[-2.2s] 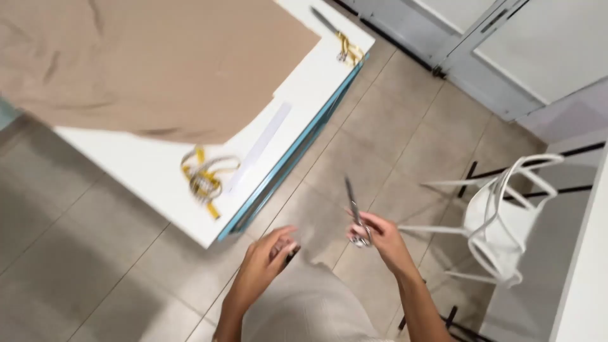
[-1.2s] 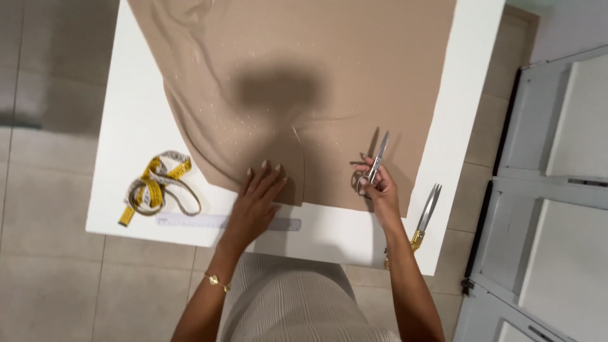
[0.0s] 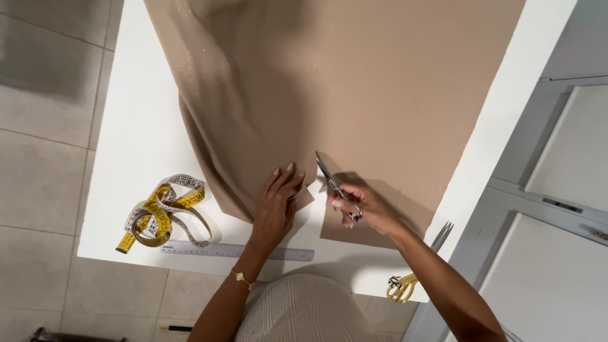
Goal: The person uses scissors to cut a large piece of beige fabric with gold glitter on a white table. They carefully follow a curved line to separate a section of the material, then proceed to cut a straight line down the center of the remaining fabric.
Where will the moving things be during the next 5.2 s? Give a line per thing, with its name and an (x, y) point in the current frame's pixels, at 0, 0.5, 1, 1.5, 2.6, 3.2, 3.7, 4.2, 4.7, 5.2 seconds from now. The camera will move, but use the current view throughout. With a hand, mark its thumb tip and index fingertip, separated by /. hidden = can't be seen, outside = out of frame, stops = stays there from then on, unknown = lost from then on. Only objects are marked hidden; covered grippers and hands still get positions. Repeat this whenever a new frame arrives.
silver scissors: (335, 187) (329, 168) (332, 170) (329, 163) (320, 145) (316, 135) (311, 128) (308, 124) (312, 132) (394, 221)
beige fabric with gold glitter: (323, 85) (318, 86) (319, 88) (317, 87) (317, 87) (316, 84) (317, 80) (321, 78) (326, 80) (344, 83)
right hand: (334, 202)/(331, 201) (320, 184)/(320, 178) (325, 188)/(327, 184) (324, 183)/(326, 180) (316, 166)/(319, 162) (311, 157)/(314, 152) (309, 151)/(311, 146) (305, 146)/(311, 142) (309, 153)/(317, 148) (374, 223)/(379, 221)

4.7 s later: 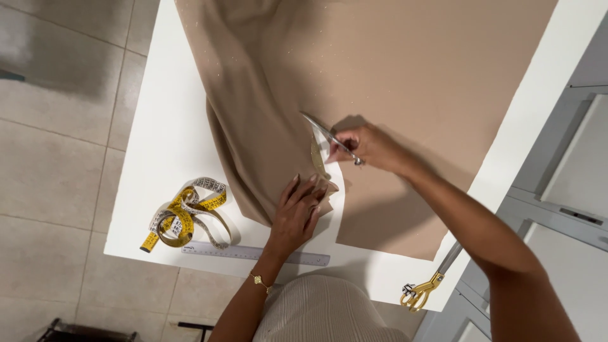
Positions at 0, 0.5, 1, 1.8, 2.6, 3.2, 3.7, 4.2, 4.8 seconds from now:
silver scissors: (333, 139) (410, 229) (385, 254) (367, 261) (292, 178) (286, 140) (288, 137) stops
beige fabric with gold glitter: (351, 90) (361, 89) (370, 89) (388, 67) (363, 40) (361, 46) stops
left hand: (321, 205)/(319, 203) (316, 203)/(315, 200) (313, 204)/(313, 201) (183, 181)/(160, 179) (289, 130)/(274, 111) (276, 117)/(272, 116) stops
right hand: (328, 160)/(336, 155) (390, 231)/(395, 228) (378, 264)/(382, 257) (347, 271)/(356, 257) (278, 181)/(276, 183) (275, 145)/(268, 154) (274, 141)/(269, 151) (272, 141)/(268, 149) (270, 139)/(266, 146)

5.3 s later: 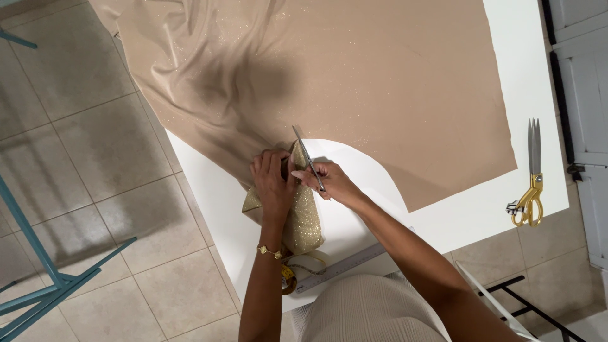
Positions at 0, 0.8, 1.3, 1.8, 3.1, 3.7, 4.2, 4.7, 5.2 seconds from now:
silver scissors: (310, 161) (306, 155) (304, 153) (302, 149) (374, 289) outside outside (255, 290) (267, 157)
beige fabric with gold glitter: (309, 62) (307, 61) (310, 60) (309, 60) (284, 28) (302, 39) (260, 47) outside outside
left hand: (291, 157)/(289, 159) (294, 163)/(293, 162) (293, 171)/(291, 166) (289, 170)/(289, 174) (284, 207)/(271, 197) (277, 196)/(272, 191) (240, 181)/(229, 195) (246, 122)/(260, 106) (250, 159)/(268, 135)
right hand: (300, 173)/(302, 179) (296, 166)/(299, 176) (290, 162)/(297, 174) (289, 158)/(296, 172) (352, 288)/(361, 306) outside outside (241, 279)/(240, 285) (249, 155)/(244, 174)

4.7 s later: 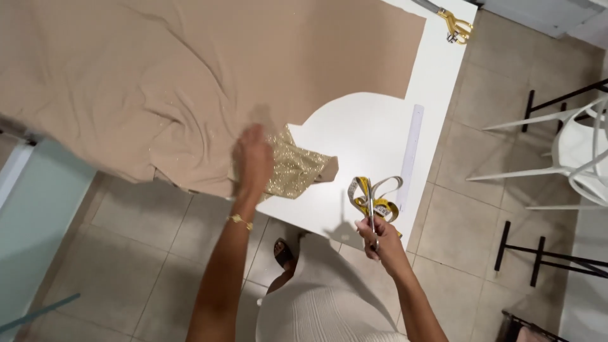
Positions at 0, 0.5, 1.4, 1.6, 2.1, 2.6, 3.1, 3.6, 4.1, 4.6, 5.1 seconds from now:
silver scissors: (372, 220) (295, 148) (289, 141) (288, 137) (287, 131) (289, 127) (290, 130) (291, 133) (290, 132) (291, 129) (290, 125)
beige fabric with gold glitter: (185, 71) (208, 74) (227, 95) (226, 95) (227, 96) (227, 95) (225, 89) (228, 91) (227, 88) (225, 84) (225, 101)
left hand: (265, 145)/(263, 128) (287, 164)/(283, 140) (278, 175)/(283, 165) (277, 175)/(283, 166) (277, 177)/(285, 166) (292, 177)/(293, 169) (305, 157)/(307, 136) (306, 164)/(309, 140) (308, 153)/(310, 136) (308, 146)/(307, 137) (310, 170)/(307, 164)
right hand: (358, 223)/(361, 229) (285, 157)/(293, 170) (275, 150)/(278, 158) (276, 144)/(278, 153) (273, 137)/(277, 147) (278, 134)/(279, 145) (276, 135)/(278, 148) (280, 136)/(283, 149) (278, 138)/(281, 150) (278, 135)/(282, 148) (277, 130)/(281, 143)

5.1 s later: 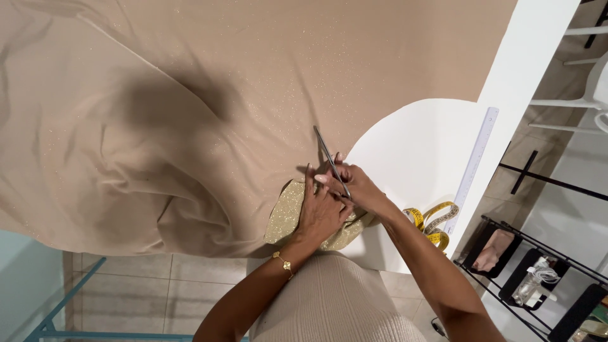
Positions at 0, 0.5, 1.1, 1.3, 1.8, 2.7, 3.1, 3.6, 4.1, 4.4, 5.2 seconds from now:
silver scissors: (332, 163) (330, 157) (324, 145) (324, 144) (323, 138) (317, 122) (313, 114) (311, 106) (306, 97) (301, 91) (298, 84)
beige fabric with gold glitter: (224, 108) (221, 108) (220, 109) (220, 108) (219, 108) (215, 108) (214, 109) (211, 108) (206, 109) (205, 108) (201, 107)
left hand: (355, 204)/(344, 184) (356, 203)/(347, 178) (358, 203)/(348, 177) (357, 202)/(348, 178) (357, 202)/(350, 176) (358, 202)/(354, 169) (358, 201)/(354, 166) stops
right hand: (317, 176)/(322, 188) (316, 171)/(324, 182) (309, 159)/(316, 172) (309, 159)/(317, 170) (310, 157)/(317, 166) (307, 142)/(316, 152) (300, 135)/(313, 145) (301, 129)/(314, 138) (296, 121)/(309, 129) (292, 114)/(308, 123) (292, 110)/(308, 116)

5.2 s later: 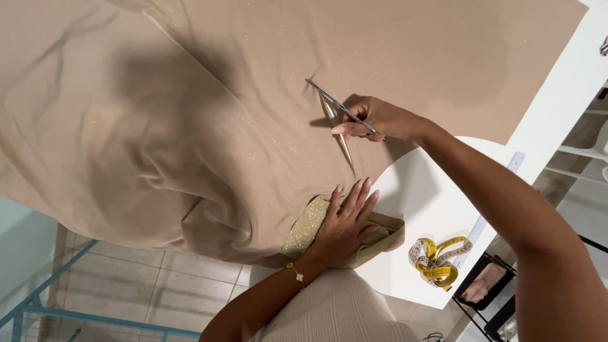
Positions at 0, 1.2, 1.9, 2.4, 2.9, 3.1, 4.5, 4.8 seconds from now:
silver scissors: (343, 108) (330, 90) (326, 86) (319, 79) (316, 75) (309, 72) (405, 205) (382, 169)
beige fabric with gold glitter: (239, 114) (233, 111) (233, 111) (231, 110) (230, 109) (228, 106) (205, 57) (181, 26)
left hand: (379, 225)/(379, 191) (377, 223)/(377, 190) (376, 222)/(377, 190) (375, 222)/(376, 191) (376, 222)/(377, 191) (376, 221)/(376, 191) (32, 199)/(5, 197) outside
right hand: (334, 133)/(346, 140) (325, 115)/(336, 123) (320, 112)/(330, 118) (314, 106)/(322, 111) (313, 101)/(323, 105) (308, 99)/(315, 102) (385, 204)/(390, 194) (354, 165)/(372, 160)

